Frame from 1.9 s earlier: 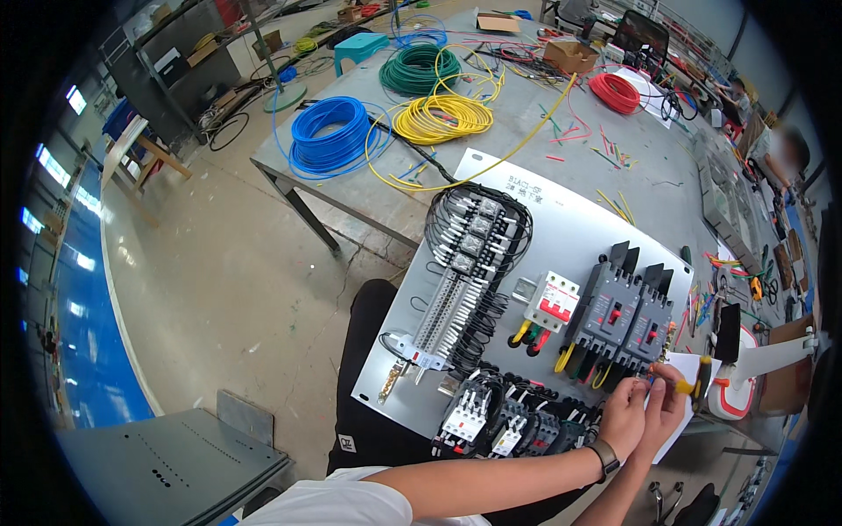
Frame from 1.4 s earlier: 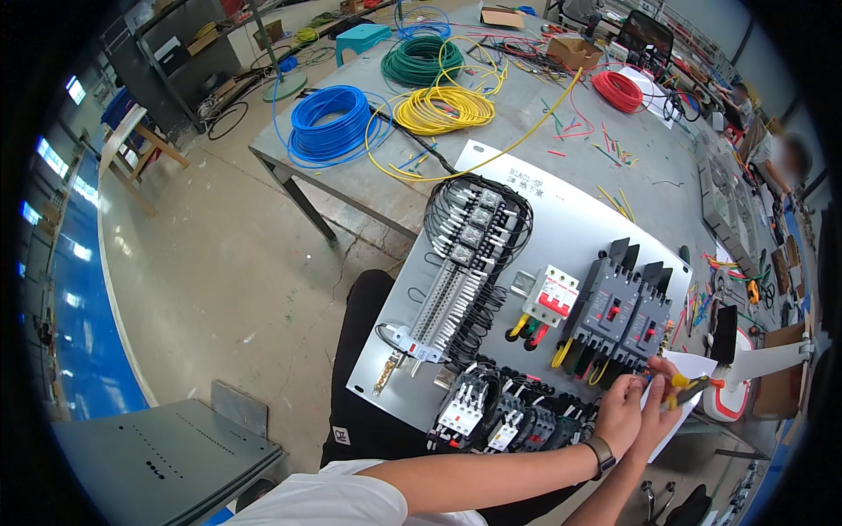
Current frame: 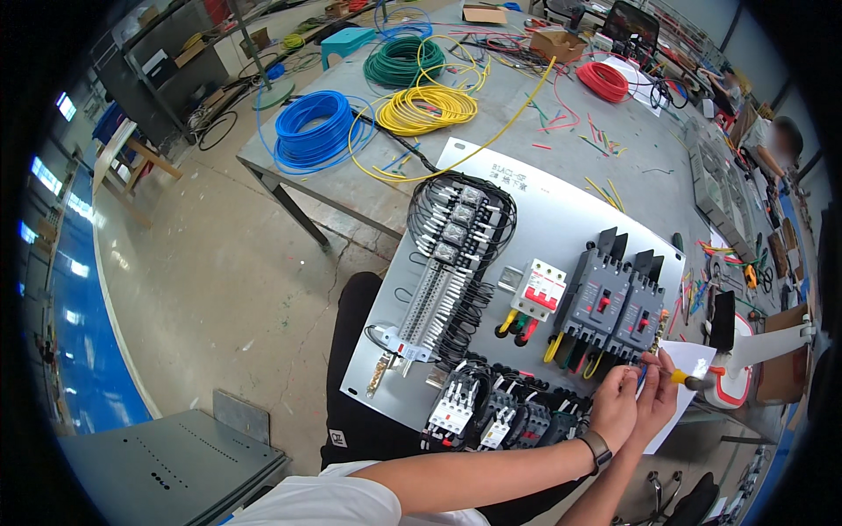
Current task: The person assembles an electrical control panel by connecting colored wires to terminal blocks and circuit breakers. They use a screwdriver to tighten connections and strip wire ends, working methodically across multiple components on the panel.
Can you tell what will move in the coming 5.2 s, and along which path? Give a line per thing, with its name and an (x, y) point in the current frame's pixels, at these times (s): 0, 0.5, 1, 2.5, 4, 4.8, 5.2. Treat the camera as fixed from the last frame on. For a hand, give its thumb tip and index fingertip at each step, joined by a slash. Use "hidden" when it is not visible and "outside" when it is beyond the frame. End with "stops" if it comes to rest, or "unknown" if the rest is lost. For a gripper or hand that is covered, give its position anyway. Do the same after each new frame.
yellow and black T-handle hex key: (679, 377) (678, 376) (673, 384) (686, 403) (668, 397) (656, 359) (662, 382)
left hand: (632, 370)/(637, 372) (632, 370)/(636, 374) (631, 373)/(637, 375) (633, 383)/(635, 382) (624, 397)/(630, 380) (643, 384)/(643, 384) (642, 384)/(637, 370)
right hand: (652, 367)/(650, 358) (646, 367)/(646, 359) (649, 370)/(644, 361) (654, 381)/(646, 377) (646, 377)/(642, 369) (631, 368)/(635, 357) (632, 361)/(644, 352)

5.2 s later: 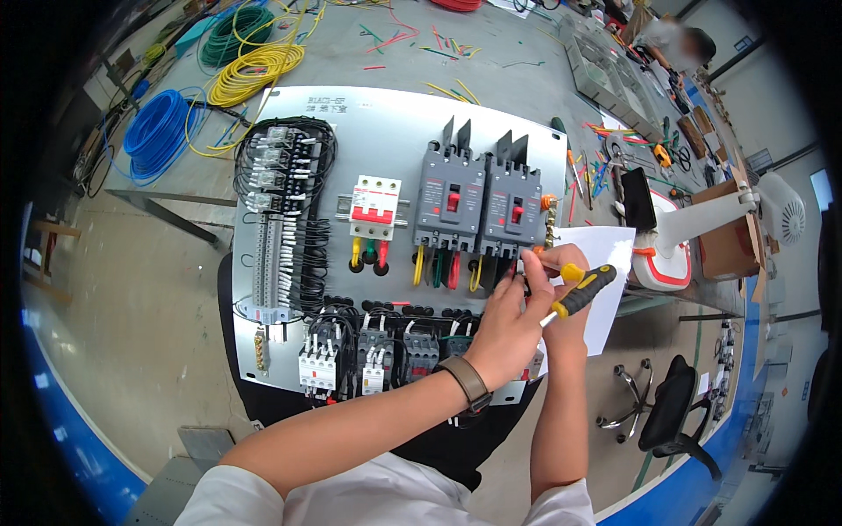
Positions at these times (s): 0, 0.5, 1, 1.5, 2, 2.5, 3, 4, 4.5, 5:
yellow and black T-handle hex key: (571, 276) (578, 265) (584, 261) (590, 266) (596, 258) (596, 261) (581, 274) (563, 271) (546, 271) (550, 274)
orange-handled wrench: (522, 276) (530, 288) (529, 283) hidden hidden hidden (530, 279) (528, 297) (525, 311) (527, 317)
left hand: (543, 284)/(538, 269) (547, 287)/(534, 275) (546, 287)/(537, 274) (551, 280)/(539, 276) (544, 282)/(541, 291) (536, 277)/(540, 287) (536, 292)/(539, 287) (546, 302)/(517, 268) (530, 303)/(510, 268) (533, 306)/(520, 270)
right hand: (525, 261)/(538, 247) (536, 264)/(545, 252) (540, 257)/(544, 250) (548, 259)/(555, 257) (553, 253)/(558, 250) (554, 255)/(562, 257) (647, 270)/(647, 245) (560, 266)/(577, 214) (570, 294)/(582, 266) (591, 320)/(579, 280)

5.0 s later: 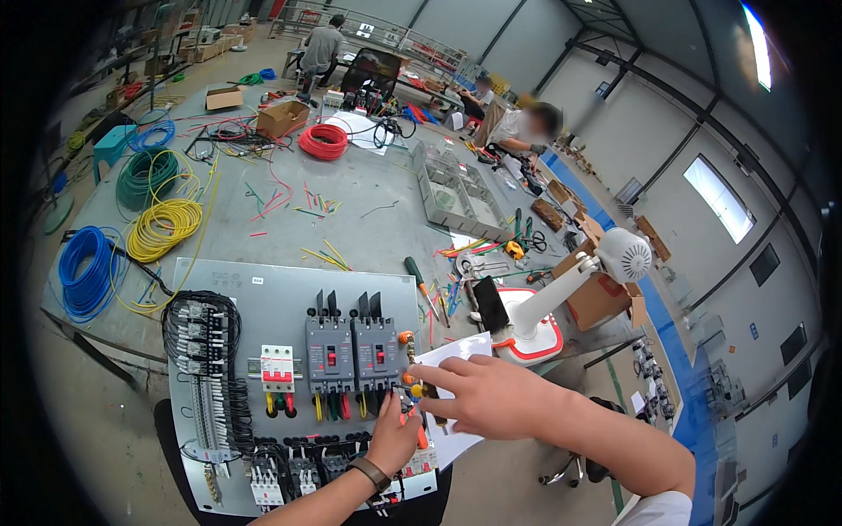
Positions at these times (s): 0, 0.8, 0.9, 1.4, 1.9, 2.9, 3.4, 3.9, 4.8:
yellow and black T-handle hex key: (418, 391) (407, 408) (392, 406) (394, 414) (394, 380) (441, 372) (472, 386) (422, 394) (441, 387)
orange-handled wrench: (416, 423) (426, 438) (424, 438) (424, 442) (412, 416) (416, 395) (414, 411) (414, 421) (418, 411)
left hand: (416, 415)/(400, 390) (426, 422)/(428, 412) (428, 418)/(430, 411) (421, 431)/(423, 428) (419, 417)/(413, 397) (427, 409)/(413, 388) (422, 414)/(410, 392) (412, 417)/(405, 396) (426, 418)/(410, 388)
right hand: (450, 416)/(432, 393) (407, 420)/(406, 398) (397, 420)/(395, 404) (393, 433)/(383, 436) (379, 392)/(380, 386) (449, 364)/(440, 367) (465, 404)/(453, 374) (463, 409)/(444, 399) (442, 403)/(427, 398)

